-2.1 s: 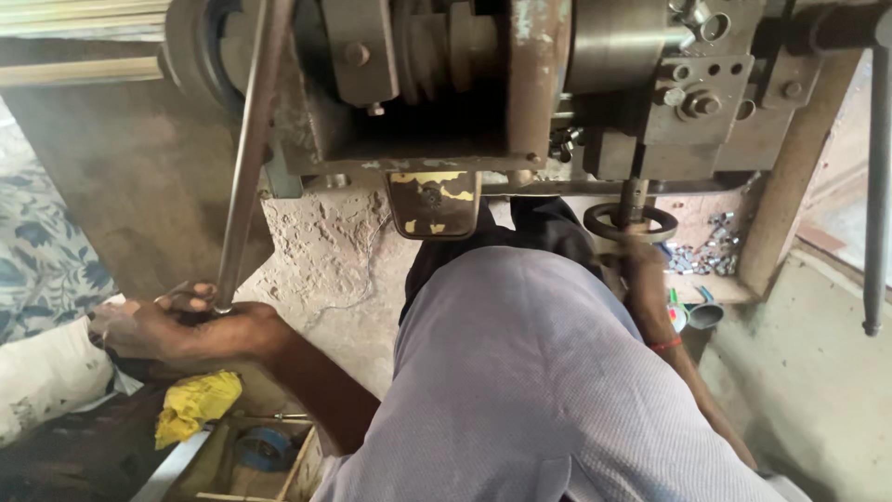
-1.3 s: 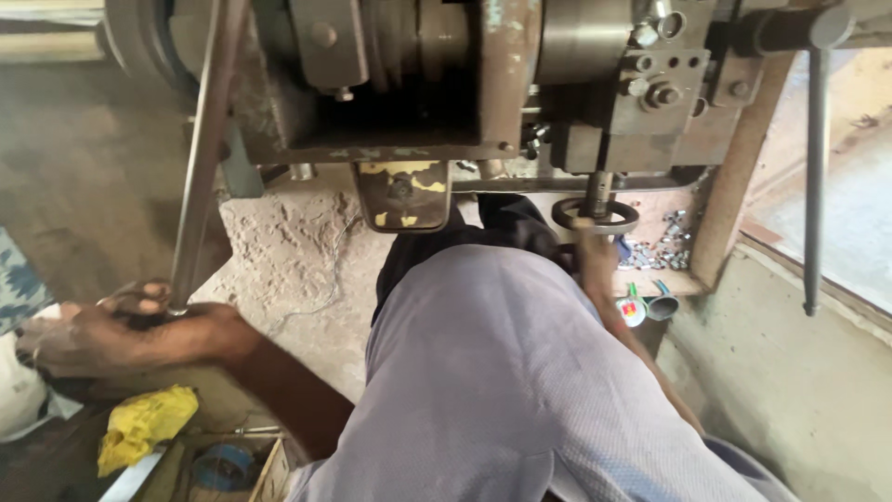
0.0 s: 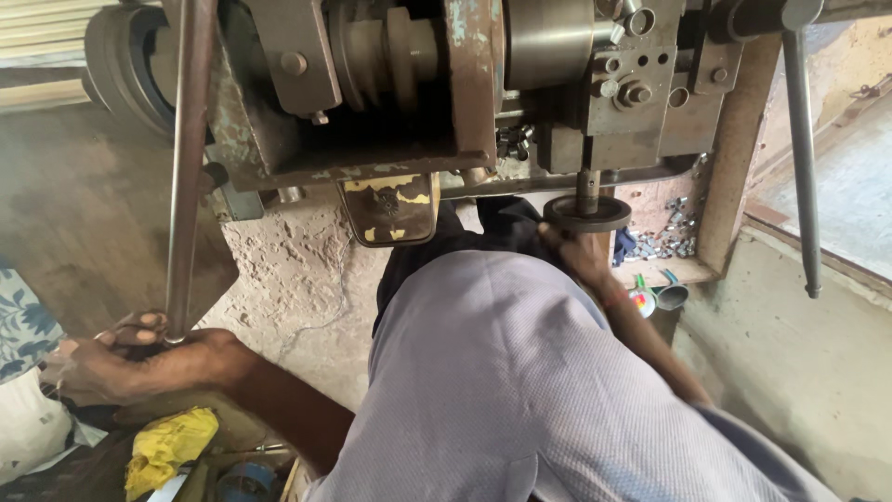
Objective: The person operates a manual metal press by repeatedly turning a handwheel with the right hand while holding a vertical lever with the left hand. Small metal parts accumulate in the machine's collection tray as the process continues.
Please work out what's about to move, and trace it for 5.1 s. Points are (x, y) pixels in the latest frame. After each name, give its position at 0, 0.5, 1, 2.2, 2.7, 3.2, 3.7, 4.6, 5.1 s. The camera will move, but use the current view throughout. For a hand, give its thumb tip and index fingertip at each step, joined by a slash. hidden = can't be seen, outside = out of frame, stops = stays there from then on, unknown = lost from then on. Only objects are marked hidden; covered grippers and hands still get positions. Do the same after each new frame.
left hand: (97, 372)/(107, 330) (97, 366)/(88, 339) (90, 362)/(104, 331) (99, 363)/(93, 345) (96, 361)/(111, 339) (102, 349)/(88, 339) (146, 345)/(121, 340) (90, 367)/(92, 332) (78, 362)/(110, 342)
right hand: (546, 229)/(550, 217) (657, 201)/(608, 208) (543, 227)/(543, 227) (547, 233)/(548, 225) (651, 204)/(603, 223) (553, 220)/(553, 219) (569, 223)/(561, 210) (641, 208)/(600, 209) (635, 211)/(599, 242)

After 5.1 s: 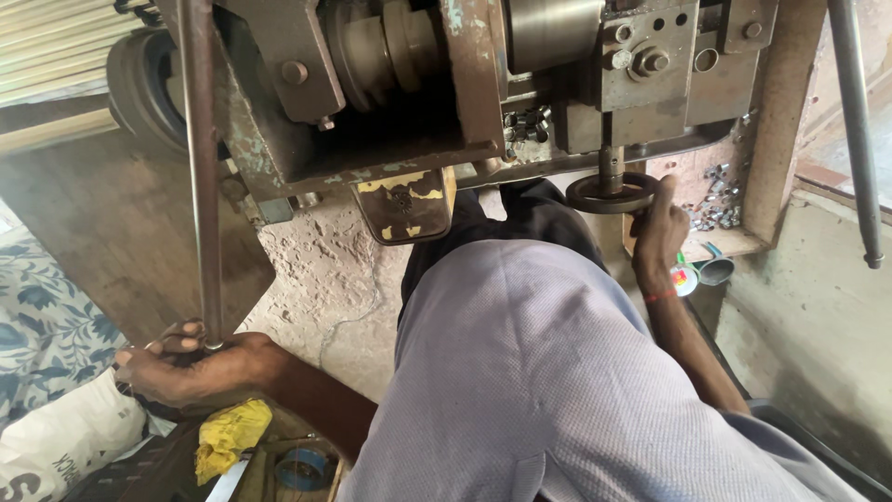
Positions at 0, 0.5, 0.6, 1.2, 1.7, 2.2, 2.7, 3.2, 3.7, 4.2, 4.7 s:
left hand: (129, 365)/(157, 345) (176, 337)/(122, 351) (170, 338)/(126, 347) (125, 368)/(160, 343) (171, 350)/(126, 352) (139, 370)/(147, 336) (204, 326)/(147, 356) (154, 375)/(130, 358) (134, 371)/(133, 343) (144, 366)/(125, 346) (172, 338)/(128, 346)
right hand: (669, 182)/(630, 218) (635, 221)/(619, 227) (581, 222)/(574, 225) (620, 210)/(612, 206) (680, 182)/(630, 186) (692, 177)/(638, 204) (637, 207)/(631, 205) (587, 196)/(577, 188) (577, 214)/(576, 214) (687, 175)/(640, 208) (573, 203)/(567, 193)

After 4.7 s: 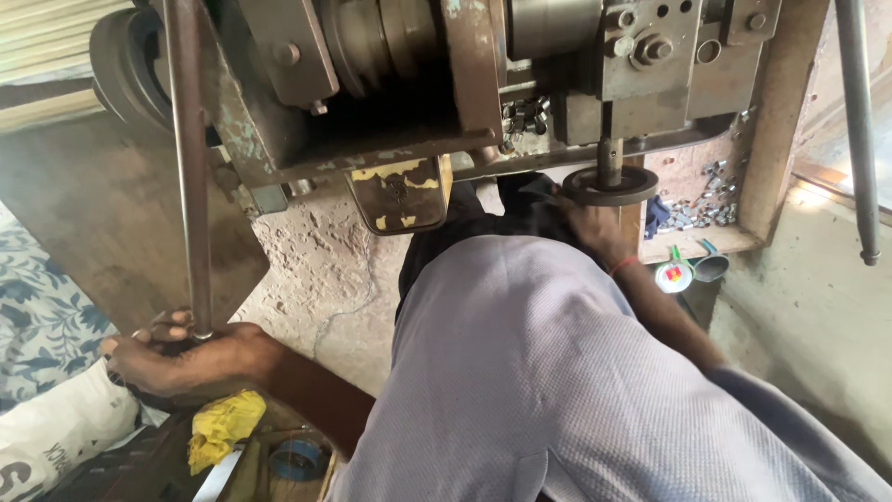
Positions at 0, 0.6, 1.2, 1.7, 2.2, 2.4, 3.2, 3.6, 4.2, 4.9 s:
left hand: (161, 334)/(115, 342) (181, 336)/(144, 348) (100, 359)/(140, 345) (107, 358)/(141, 337) (107, 354)/(143, 342) (108, 354)/(144, 343) (104, 355)/(149, 343) (108, 359)/(149, 339) (107, 356)/(149, 344) (121, 365)/(137, 348)
right hand: (570, 200)/(565, 190) (600, 199)/(592, 188) (569, 209)/(568, 214) (679, 176)/(627, 199) (558, 209)/(566, 199) (636, 196)/(630, 195) (625, 202)/(618, 192) (654, 183)/(616, 189) (659, 186)/(622, 196) (591, 200)/(575, 192)

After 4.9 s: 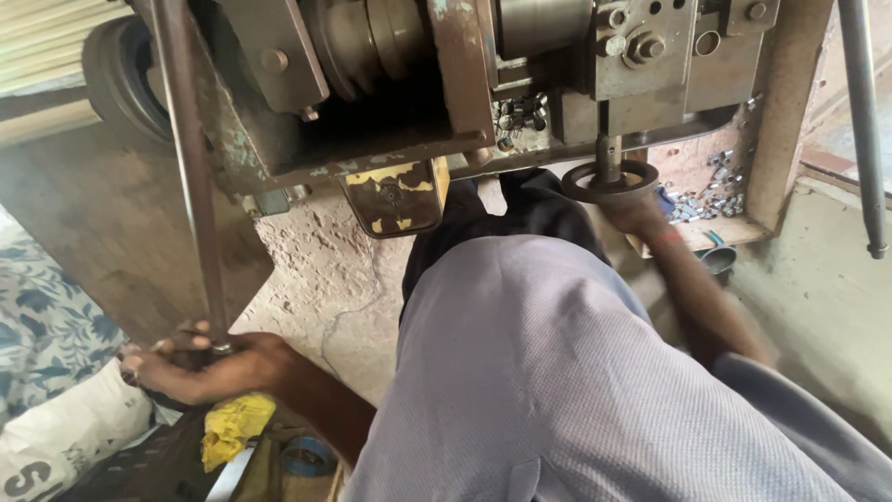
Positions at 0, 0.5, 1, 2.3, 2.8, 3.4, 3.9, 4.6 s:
left hand: (130, 369)/(146, 352) (109, 358)/(153, 351) (110, 358)/(158, 351) (173, 356)/(168, 347) (109, 370)/(157, 349) (112, 362)/(165, 345) (114, 359)/(161, 341) (110, 362)/(150, 346)
right hand: (597, 194)/(581, 187) (628, 203)/(626, 190) (685, 170)/(632, 173) (605, 188)/(596, 178) (589, 194)/(588, 178) (689, 166)/(635, 186) (564, 197)/(571, 188) (587, 183)/(592, 167)

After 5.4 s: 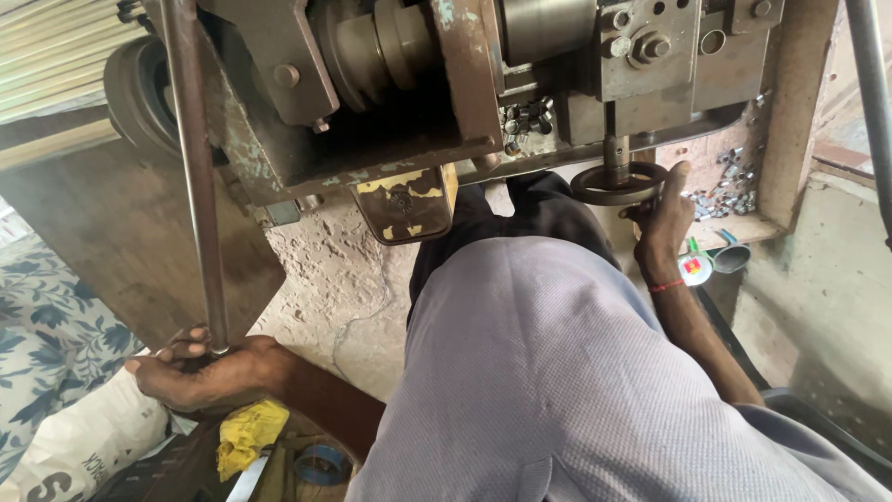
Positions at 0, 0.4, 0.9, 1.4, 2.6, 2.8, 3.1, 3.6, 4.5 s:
left hand: (137, 376)/(174, 350) (135, 370)/(177, 354) (134, 370)/(178, 360) (170, 361)/(162, 350) (135, 372)/(171, 348) (137, 369)/(173, 350) (146, 368)/(156, 348) (149, 361)/(177, 347) (137, 366)/(170, 353)
right hand: (687, 168)/(637, 172) (706, 159)/(650, 195) (606, 181)/(605, 181) (617, 182)/(604, 172) (700, 161)/(641, 177) (679, 164)/(639, 195) (590, 183)/(597, 176) (621, 183)/(605, 176) (678, 167)/(637, 170)

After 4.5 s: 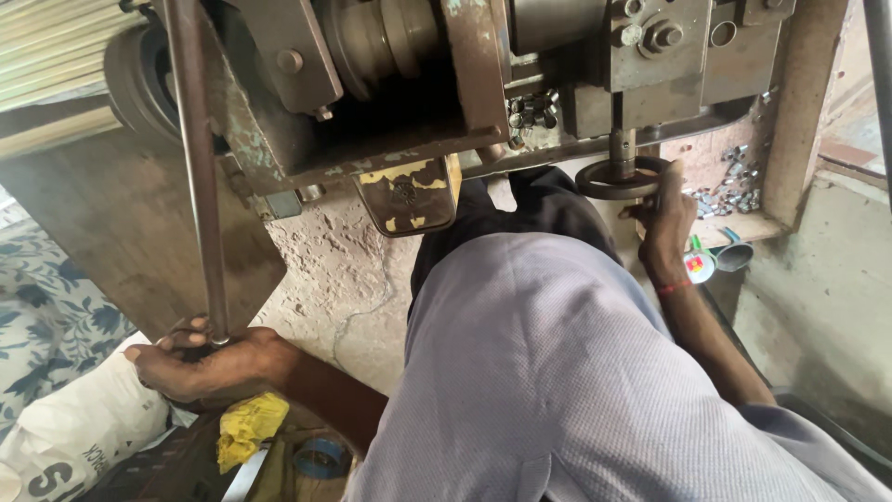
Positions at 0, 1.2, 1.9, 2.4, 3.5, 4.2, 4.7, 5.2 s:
long steel lever: (202, 172) (207, 169) (204, 144) (198, 142) (197, 149) (205, 152) stops
left hand: (131, 356)/(165, 344) (175, 340)/(152, 338) (153, 360)/(148, 342) (141, 363)/(158, 337) (139, 356)/(166, 343) (139, 362)/(156, 335) (142, 371)/(139, 335) (146, 369)/(164, 331)
right hand: (681, 165)/(639, 167) (576, 193)/(581, 205) (614, 184)/(595, 178) (583, 195)/(589, 196) (599, 170)/(591, 179) (587, 201)/(592, 194) (608, 193)/(602, 200) (705, 166)/(652, 204)

